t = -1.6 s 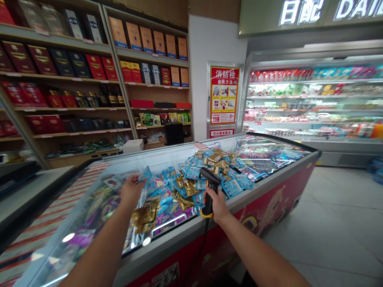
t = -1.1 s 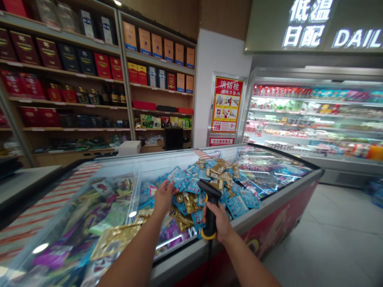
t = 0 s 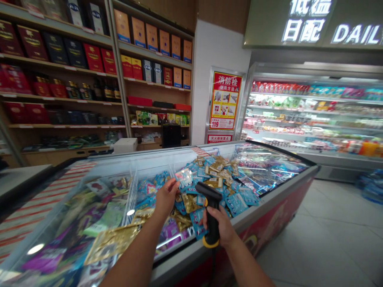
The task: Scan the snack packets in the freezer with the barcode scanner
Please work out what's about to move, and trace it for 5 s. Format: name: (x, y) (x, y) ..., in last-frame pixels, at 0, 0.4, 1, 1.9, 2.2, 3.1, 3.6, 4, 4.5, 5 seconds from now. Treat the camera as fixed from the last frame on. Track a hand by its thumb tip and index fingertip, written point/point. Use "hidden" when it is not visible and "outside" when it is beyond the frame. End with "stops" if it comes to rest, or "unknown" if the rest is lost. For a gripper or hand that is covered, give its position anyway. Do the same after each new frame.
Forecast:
blue snack packet: (184, 177) (183, 179) (178, 180) (177, 180) (175, 180) (162, 171) (161, 180) (160, 179) (176, 177) (189, 181)
left hand: (179, 183)/(177, 179) (176, 181)/(176, 177) (169, 181)/(173, 174) (168, 181)/(172, 174) (167, 181)/(170, 174) (166, 177)/(161, 173) (156, 174)/(153, 172) (154, 175)/(150, 173) (171, 180)/(163, 167) (184, 183)/(185, 177)

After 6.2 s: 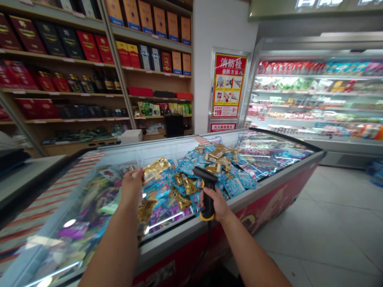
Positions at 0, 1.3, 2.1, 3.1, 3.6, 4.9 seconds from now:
black and yellow barcode scanner: (208, 186) (197, 169) stops
gold snack packet: (156, 169) (175, 152) (182, 156) (187, 163) (187, 163) hidden
gold snack packet: (144, 214) (144, 214) (144, 214) (138, 228) (151, 178) (161, 164)
left hand: (143, 169)/(142, 170) (174, 160)/(173, 156) (183, 161)/(183, 156) (140, 189)/(132, 192) (152, 171)/(149, 172) (172, 164)/(163, 161)
right hand: (205, 189)/(202, 189) (193, 171)/(193, 175) (195, 170)/(192, 172) (196, 171)/(194, 175) (196, 172)/(194, 175) (195, 173)/(193, 180)

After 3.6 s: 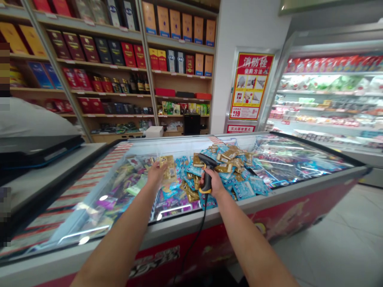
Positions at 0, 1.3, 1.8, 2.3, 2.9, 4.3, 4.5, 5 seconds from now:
gold snack packet: (166, 167) (178, 156) (180, 156) (179, 156) (179, 158) (193, 164) stops
left hand: (168, 162)/(165, 163) (185, 158)/(177, 155) (185, 159)/(177, 154) (184, 159)/(176, 155) (182, 158)/(176, 156) (199, 172)/(201, 165) (200, 170)/(197, 160) (196, 167)/(191, 160)

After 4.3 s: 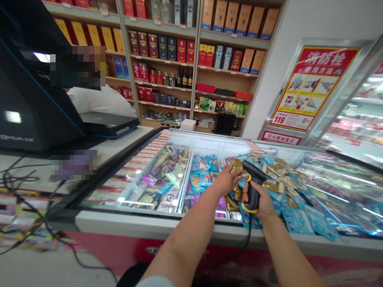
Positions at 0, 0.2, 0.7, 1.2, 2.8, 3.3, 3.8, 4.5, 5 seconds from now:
black and yellow barcode scanner: (254, 179) (256, 179) (258, 178) (259, 178) (185, 158) (185, 161) (185, 164) (188, 164) (190, 165)
gold snack packet: hidden hidden hidden (236, 197) (203, 183) (205, 172) (207, 163) (211, 157) hidden
left hand: (241, 178)/(242, 171) (242, 177)/(239, 164) (238, 172)/(232, 162) (242, 190)/(241, 181) (183, 163)/(189, 164) (186, 169)/(188, 171) (184, 164)/(189, 167) (187, 161)/(193, 166) (192, 165)/(197, 168)
right hand: (251, 182)/(246, 187) (253, 182)/(248, 184) (256, 181)/(251, 179) (257, 180)/(251, 178) (204, 193)/(207, 177) unknown

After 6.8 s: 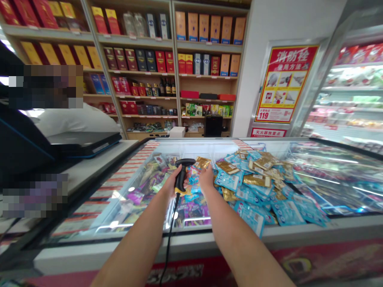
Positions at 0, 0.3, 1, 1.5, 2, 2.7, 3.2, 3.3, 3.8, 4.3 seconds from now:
gold snack packet: (227, 166) (227, 166) (227, 166) (218, 165) (208, 158) (194, 169) (194, 170) (194, 164) (195, 166) (195, 168)
gold snack packet: (202, 163) (197, 164) (193, 165) (193, 165) (193, 165) hidden hidden hidden hidden hidden
right hand: (202, 168)/(204, 161) (199, 169)/(202, 163) (207, 162)/(203, 155) (219, 169)/(218, 162) (214, 165)/(212, 158) (200, 170)/(200, 165) stops

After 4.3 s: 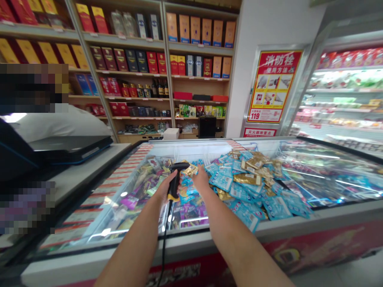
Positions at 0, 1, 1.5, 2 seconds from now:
right hand: (195, 174)/(196, 165) (221, 222)/(221, 193) (215, 203)/(212, 184) (208, 191)/(208, 174)

